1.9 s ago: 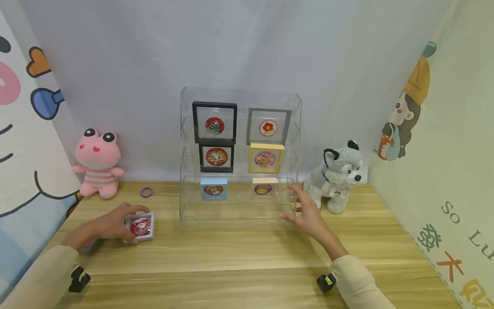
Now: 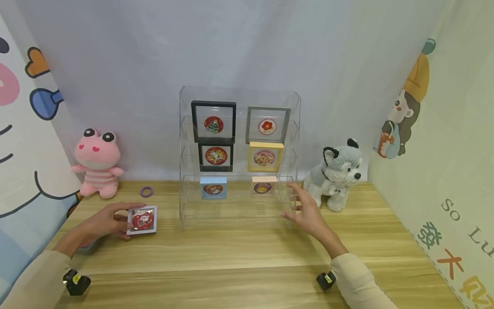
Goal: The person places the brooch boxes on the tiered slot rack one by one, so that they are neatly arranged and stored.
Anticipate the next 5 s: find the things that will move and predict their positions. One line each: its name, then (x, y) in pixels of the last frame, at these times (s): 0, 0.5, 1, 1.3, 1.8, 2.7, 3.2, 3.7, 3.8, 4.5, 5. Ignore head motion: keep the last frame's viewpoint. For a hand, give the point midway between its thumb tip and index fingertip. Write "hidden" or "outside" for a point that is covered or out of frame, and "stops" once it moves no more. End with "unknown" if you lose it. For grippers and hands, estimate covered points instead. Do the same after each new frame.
lavender brooch box: (142, 221) (145, 218) (151, 211) (160, 209) (186, 205) (212, 209) (213, 210) (215, 211) stops
left hand: (141, 212) (144, 209) (151, 202) (158, 201) (182, 199) (209, 205) (210, 205) (213, 208) (212, 207) (207, 204) (205, 206)

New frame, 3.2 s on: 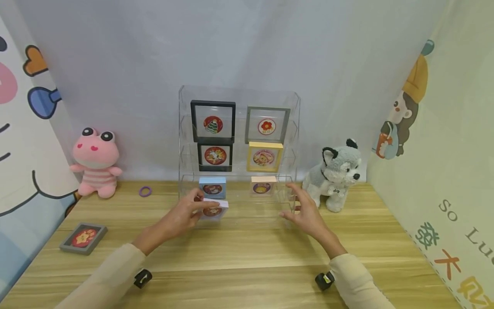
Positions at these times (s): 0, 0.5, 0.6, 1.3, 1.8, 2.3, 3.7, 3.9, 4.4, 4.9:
left hand: (209, 205) (212, 208) (211, 207) (206, 204) (204, 205) (196, 201) (104, 220) (100, 225) (99, 229) (101, 230)

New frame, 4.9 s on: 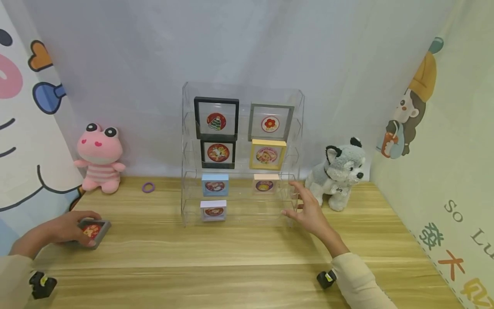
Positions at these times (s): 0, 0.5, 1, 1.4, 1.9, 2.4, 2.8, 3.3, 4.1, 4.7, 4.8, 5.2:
gray brooch box with red and yellow badge: (90, 232) (93, 230) (93, 231) (95, 232) (98, 229) (107, 220) (121, 207) (140, 199) (193, 196) (234, 199) (240, 199) (254, 204)
left hand: (104, 225) (108, 224) (108, 222) (103, 220) (101, 215) (111, 209) (123, 196) (140, 190) (190, 188) (228, 191) (234, 191) (249, 196)

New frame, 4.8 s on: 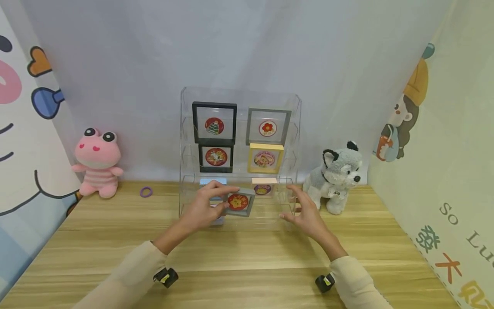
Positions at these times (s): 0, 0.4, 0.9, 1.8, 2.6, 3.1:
gray brooch box with red and yellow badge: (239, 203) (252, 207) (258, 211) (261, 213) (261, 215) hidden
left hand: (232, 194) (247, 199) (251, 204) (255, 206) (254, 207) unknown

